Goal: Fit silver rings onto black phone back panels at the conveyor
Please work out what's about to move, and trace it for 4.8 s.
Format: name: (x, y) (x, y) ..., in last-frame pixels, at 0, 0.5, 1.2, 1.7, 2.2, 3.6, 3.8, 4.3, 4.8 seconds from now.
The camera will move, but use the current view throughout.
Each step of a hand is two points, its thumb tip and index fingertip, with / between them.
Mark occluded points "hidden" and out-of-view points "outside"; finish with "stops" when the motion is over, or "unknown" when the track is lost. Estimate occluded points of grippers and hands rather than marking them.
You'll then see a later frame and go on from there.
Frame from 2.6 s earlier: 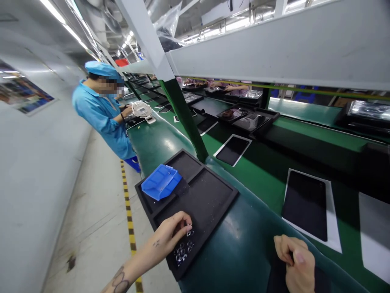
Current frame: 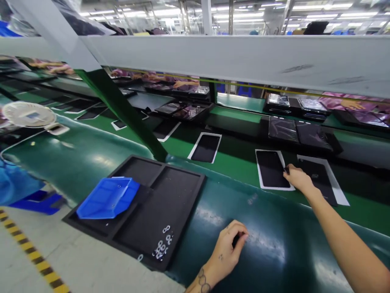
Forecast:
black back panel with logo: (271, 168) (270, 164) (253, 230) (249, 222) stops
black-handled tool with cream tip: (288, 171) (296, 179) (242, 197) (267, 190) (270, 191) (268, 192) (267, 191) (269, 189) (249, 187)
left hand: (245, 235)/(248, 239) (245, 235)/(248, 237) (220, 215)/(220, 217) (232, 196)/(232, 197) (236, 192)/(235, 194) (239, 196)/(234, 191) (240, 198)/(236, 192) (237, 198)/(236, 184) (175, 222)/(178, 216)
right hand: (283, 172)/(286, 168) (282, 165)/(284, 163) (239, 202)/(236, 200) (273, 174)/(274, 176) (272, 173)/(271, 176) (279, 175)/(273, 182) (277, 174)/(272, 180) (280, 175)/(274, 184) (255, 174)/(253, 187)

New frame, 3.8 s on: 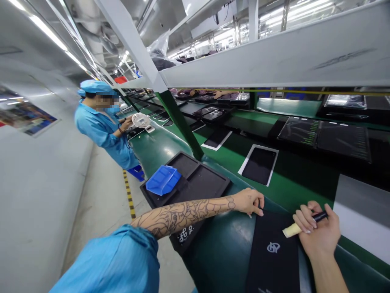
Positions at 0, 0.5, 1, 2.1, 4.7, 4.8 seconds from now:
black-handled tool with cream tip: (305, 223) (307, 222) (277, 210) (274, 208) (265, 208) (300, 228)
left hand: (265, 218)/(261, 210) (262, 217)/(264, 200) (197, 217)/(201, 212) (186, 227)/(191, 230) unknown
right hand: (324, 205)/(314, 211) (329, 208)/(316, 218) (287, 195)/(282, 212) (283, 191)/(279, 207) (268, 196)/(266, 211) (281, 212)/(281, 217)

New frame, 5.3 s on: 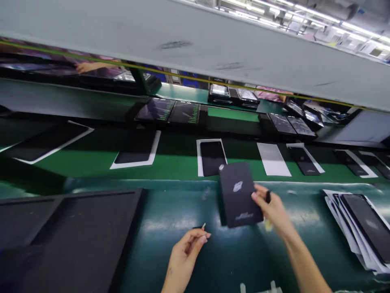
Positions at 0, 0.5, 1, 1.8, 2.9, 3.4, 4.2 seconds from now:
black back panel with logo: (239, 194) (273, 165) stops
black back panel with logo: (213, 157) (213, 157) (223, 154) (204, 226) stops
black-handled tool with cream tip: (268, 208) (252, 180) (243, 162) (208, 197) (223, 186) (185, 197) (174, 203)
left hand: (205, 237)/(207, 237) (200, 244)/(202, 246) (202, 245)/(203, 248) (171, 235)/(172, 238) (183, 205)/(183, 195) (185, 202)/(179, 199) outside
right hand: (253, 193)/(253, 186) (255, 159)/(257, 160) (234, 153)/(232, 149) (194, 191)/(192, 191) (223, 167)/(223, 171) (184, 178)/(191, 193) (172, 194)/(184, 203)

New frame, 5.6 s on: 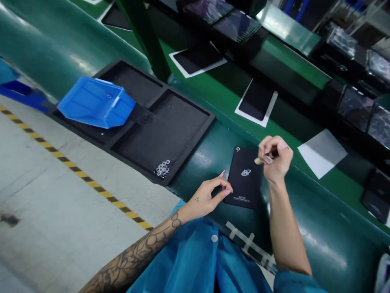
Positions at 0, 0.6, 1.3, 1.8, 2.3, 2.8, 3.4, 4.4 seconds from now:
black back panel with logo: (245, 177) (295, 161) (351, 169) stops
black back panel with logo: (257, 99) (257, 99) (269, 107) (288, 113) (250, 175) (248, 171) stops
black-handled tool with cream tip: (267, 156) (315, 193) (277, 122) (310, 116) (246, 169) (281, 165) (284, 164) (259, 136)
small silver ring: (238, 149) (299, 126) hidden hidden hidden (374, 154) (374, 154) hidden
small silver ring: hidden (257, 185) (231, 184) (223, 186) (231, 173) (258, 147) hidden hidden
left hand: (231, 191)/(230, 195) (239, 180)/(238, 176) (219, 179)/(219, 177) (217, 179)/(217, 180) (225, 167)/(223, 168) (242, 144)/(241, 145) (238, 146)/(242, 136) (161, 165)/(159, 158)
right hand: (274, 143)/(265, 155) (311, 171)/(308, 162) (271, 122)/(275, 121) (301, 113)/(295, 114) (237, 169)/(233, 167) (296, 147)/(290, 150) (297, 144)/(287, 146) (266, 123)/(257, 143)

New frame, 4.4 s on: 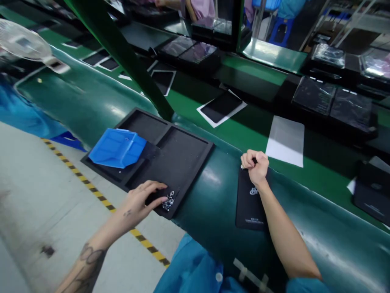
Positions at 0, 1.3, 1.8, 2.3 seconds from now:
black-handled tool with cream tip: (253, 161) hidden hidden (261, 164)
small silver ring: hidden (229, 192) (235, 206) (242, 223)
left hand: (166, 196)/(165, 189) (230, 197)/(230, 196) unknown
right hand: (256, 150)/(254, 167) (248, 161)/(247, 173) (246, 161)/(243, 173) (275, 148)/(264, 164)

